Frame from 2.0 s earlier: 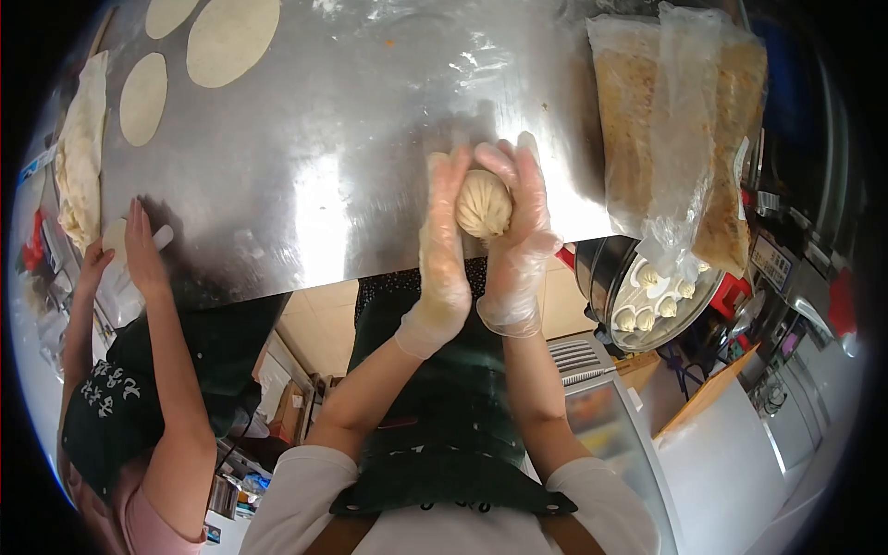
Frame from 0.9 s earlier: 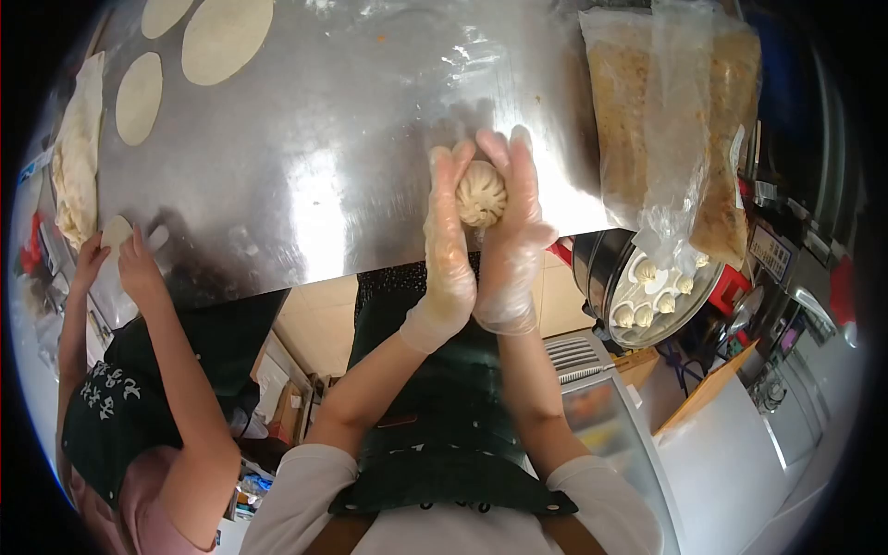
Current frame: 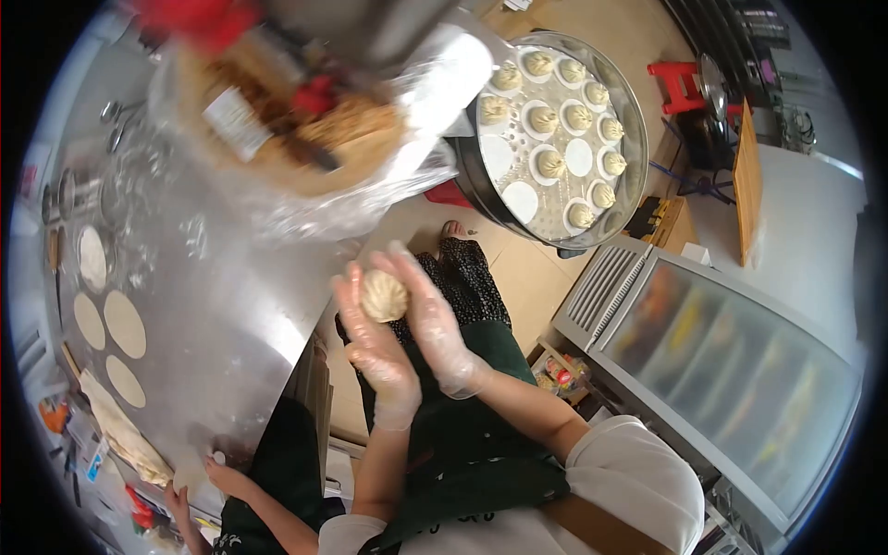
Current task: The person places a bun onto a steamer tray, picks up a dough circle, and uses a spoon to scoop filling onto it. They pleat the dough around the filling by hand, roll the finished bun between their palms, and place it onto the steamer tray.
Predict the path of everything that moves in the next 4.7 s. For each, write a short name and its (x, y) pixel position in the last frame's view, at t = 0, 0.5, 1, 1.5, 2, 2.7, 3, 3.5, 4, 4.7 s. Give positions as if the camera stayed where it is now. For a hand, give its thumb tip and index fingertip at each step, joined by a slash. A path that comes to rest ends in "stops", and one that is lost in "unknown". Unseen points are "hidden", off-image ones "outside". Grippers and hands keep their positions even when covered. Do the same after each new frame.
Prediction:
pleated bun: (383, 296) (565, 192) (585, 160) stops
flat dough circle: (125, 382) (125, 382) (125, 382) (125, 382) (125, 382) (125, 382) (131, 378) (132, 377) (131, 395) (135, 412)
left hand: (347, 359)/(342, 275) (581, 177)/(559, 154) (602, 137)/(580, 133) (595, 184)/(587, 176) (330, 371)/(341, 343) (166, 428)/(167, 412) (161, 421)/(161, 407) (156, 416)/(156, 398) (166, 419)/(165, 404) (130, 414)/(119, 375)
right hand: (422, 297)/(395, 248) (611, 186)/(584, 170) (626, 159)/(601, 149) (630, 191)/(629, 183) (459, 334)/(434, 313) (108, 387)/(99, 370) (112, 374)/(105, 366) (110, 373)/(109, 367) (122, 400)/(119, 400) (94, 427)/(77, 416)

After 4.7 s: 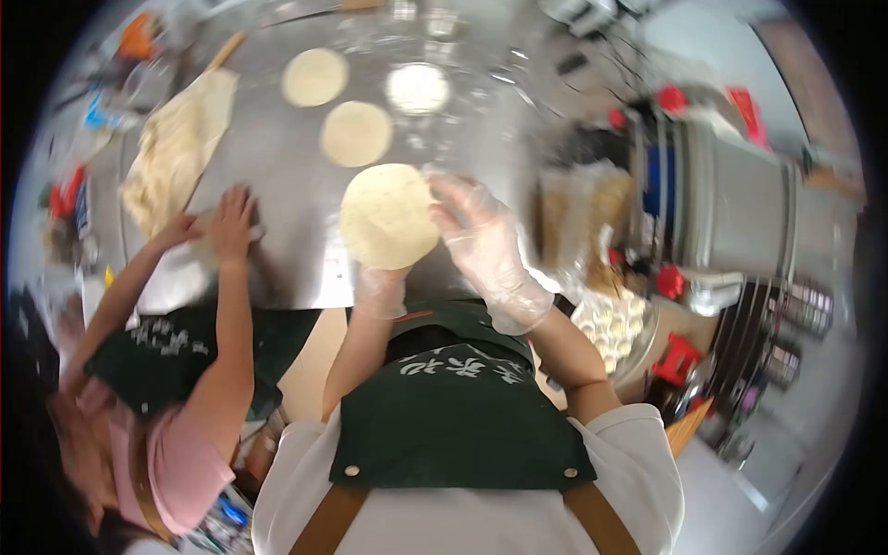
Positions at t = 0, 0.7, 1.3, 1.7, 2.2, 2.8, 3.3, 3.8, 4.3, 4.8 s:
flat dough circle: (390, 216) (466, 217) (541, 220) (533, 210) (538, 214) (529, 215) (522, 213) (531, 180) (543, 168) (540, 167)
flat metal filling spoon: hidden hidden hidden hidden hidden (603, 252) (592, 243) (591, 233) (589, 225) (588, 218)
plastic bag of filling: (586, 222) (586, 222) (586, 222) (586, 222) (586, 222) (607, 231) (609, 234) (610, 211) (597, 215) (621, 225)
left hand: (362, 203)/(390, 179) (484, 225)/(517, 189) (519, 188)/(567, 178) (518, 171)/(564, 174) (532, 178)/(566, 181) (533, 186)/(555, 189) (525, 186)/(550, 190) (534, 155)/(552, 158) (549, 157)/(552, 153) unknown
right hand: (437, 208)/(435, 180) (525, 136)/(518, 127) (657, 189)/(655, 186) (622, 309)/(629, 302) (616, 289)/(617, 286) (597, 287)/(608, 274) (592, 282)/(598, 271) (609, 234)/(613, 231) (593, 224)/(589, 221) (592, 218)/(586, 216)

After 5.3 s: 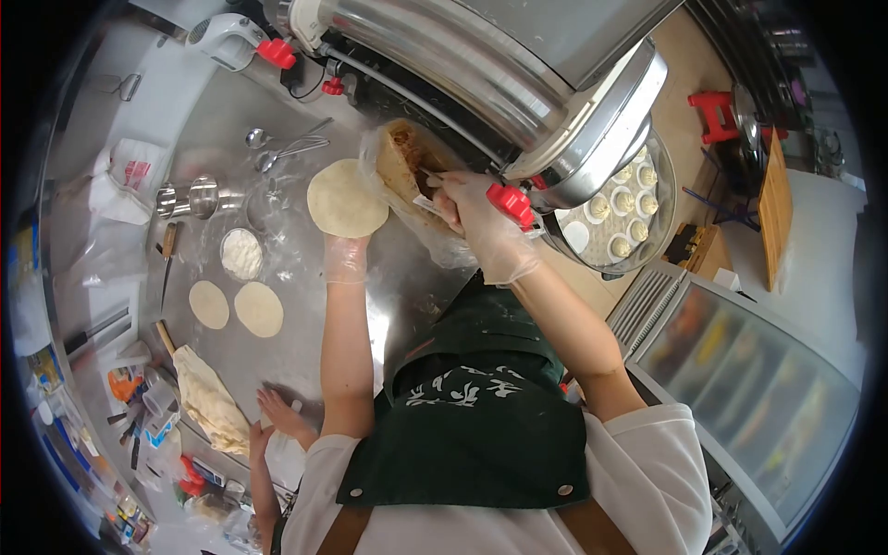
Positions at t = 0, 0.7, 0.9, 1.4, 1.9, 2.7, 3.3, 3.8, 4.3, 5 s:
flat dough circle: (347, 198) (348, 238) (342, 254) (339, 247) (340, 246) (337, 225) hidden hidden (349, 239) (348, 241)
flat metal filling spoon: (433, 179) (389, 240) (381, 251) (388, 248) (372, 248) (420, 223) (441, 215) (441, 212) (460, 210) (469, 208)
plastic bag of filling: (412, 178) (412, 178) (412, 178) (412, 178) (412, 178) (436, 190) (420, 174) (422, 176) (426, 185) (426, 185)
left hand: (324, 190)/(340, 173) (306, 221)/(340, 187) (308, 236)/(341, 197) (304, 236)/(331, 201) (308, 231)/(328, 202) (302, 226)/(322, 195) unknown
right hand: (447, 180)/(433, 183) (454, 286)/(423, 256) (430, 293)/(396, 267) (435, 298)/(408, 268) (453, 303)/(408, 278) (454, 263)/(440, 223) (454, 226)/(461, 219) (453, 215)/(444, 216) (476, 213)/(463, 211) (488, 226)/(481, 207)

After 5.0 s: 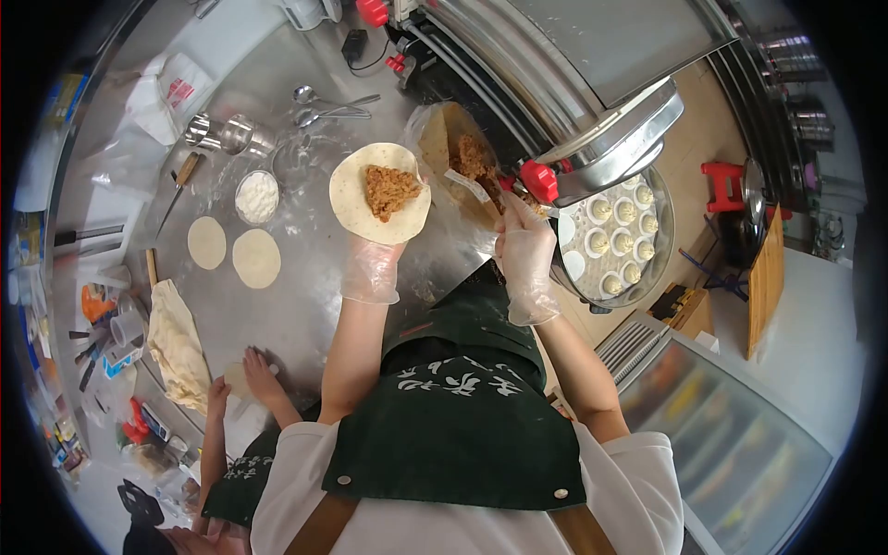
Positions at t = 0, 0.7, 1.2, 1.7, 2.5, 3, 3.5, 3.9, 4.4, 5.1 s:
flat dough circle: (379, 193) (399, 185) (380, 195) (376, 203) (378, 201) (383, 189) (374, 187) (379, 189) (374, 197) (366, 190)
flat metal filling spoon: (494, 193) (432, 199) (446, 195) (438, 210) (424, 196) (412, 189) (422, 199) (431, 199) (411, 193) (423, 170)
left hand: (354, 180)/(379, 156) (365, 160)/(401, 140) (372, 172)/(384, 146) (365, 180)/(388, 159) (374, 177)/(389, 155) (347, 175)/(378, 149) (359, 165)/(385, 146) (350, 165)/(374, 146) (352, 167)/(382, 152) (350, 166)/(377, 146)
right hand: (509, 211)/(504, 195) (482, 262)/(457, 222) (474, 262)/(463, 222) (479, 269)/(462, 231) (469, 247)/(440, 210) (462, 245)/(439, 207) (458, 252)/(444, 214) (473, 255)/(456, 214) (467, 229)/(436, 200) (477, 243)/(454, 204)

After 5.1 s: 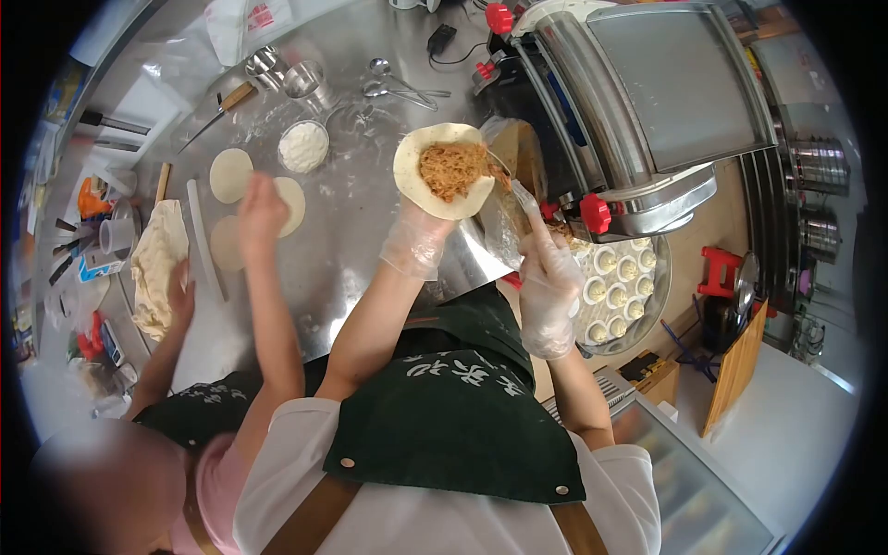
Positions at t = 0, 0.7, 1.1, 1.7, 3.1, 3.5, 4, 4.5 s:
flat dough circle: (443, 171) (445, 172) (443, 175) (358, 207) (308, 243) (295, 251) (280, 259) (291, 252)
flat metal filling spoon: (504, 171) (502, 193) (513, 170) hidden hidden hidden hidden hidden
left hand: (436, 143)/(467, 135) (426, 145)/(458, 132) (486, 183)/(470, 141) (325, 193)/(353, 168) (276, 228)/(298, 207) (267, 240)/(287, 217) (255, 247)/(274, 222) (263, 240)/(283, 217)
right hand: (528, 250)/(525, 209) (527, 244)/(522, 207) (539, 247)/(542, 202) (512, 240)/(516, 221) (442, 207)/(447, 187) (408, 219)/(410, 213) (360, 210)/(361, 206) (425, 188)/(427, 180)

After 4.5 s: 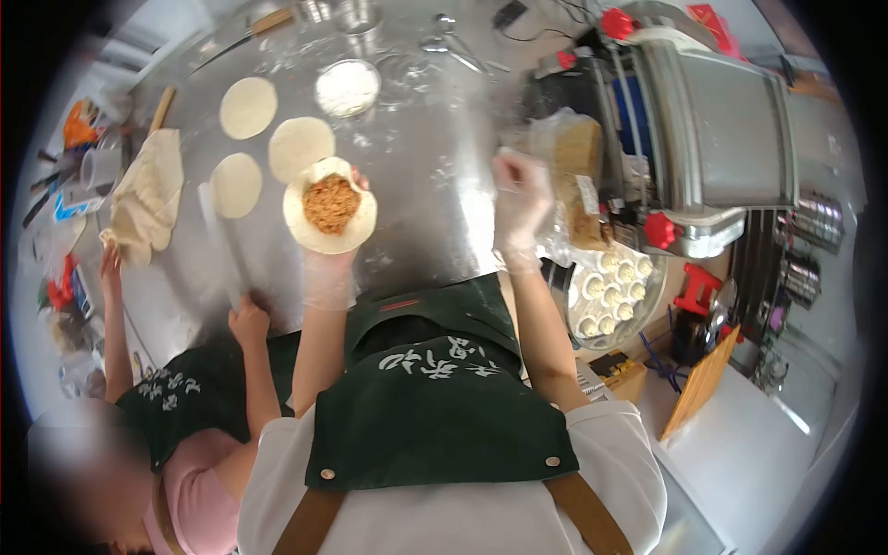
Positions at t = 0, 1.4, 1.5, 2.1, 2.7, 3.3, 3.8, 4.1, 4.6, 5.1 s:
flat dough circle: (329, 205) (398, 186) (402, 185) (470, 189) (477, 188) (537, 195) (556, 210) (560, 216) (582, 229) (579, 224)
left hand: (296, 186)/(327, 163) (368, 162)/(396, 146) (371, 161)/(401, 143) (449, 157)/(482, 149) (456, 159)/(488, 149) (528, 162)/(555, 155) (547, 181)/(588, 167) (560, 192)/(589, 168) (584, 219)/(600, 169) (575, 201)/(599, 165)
right hand: (499, 164)/(506, 156) (606, 172)/(611, 155) (609, 175)/(618, 158) (707, 278)/(727, 265) (704, 278)/(724, 255) (633, 266)/(670, 248) (577, 249)/(598, 244) (585, 248)/(606, 246) (610, 255)/(634, 244) (602, 250)/(628, 237)

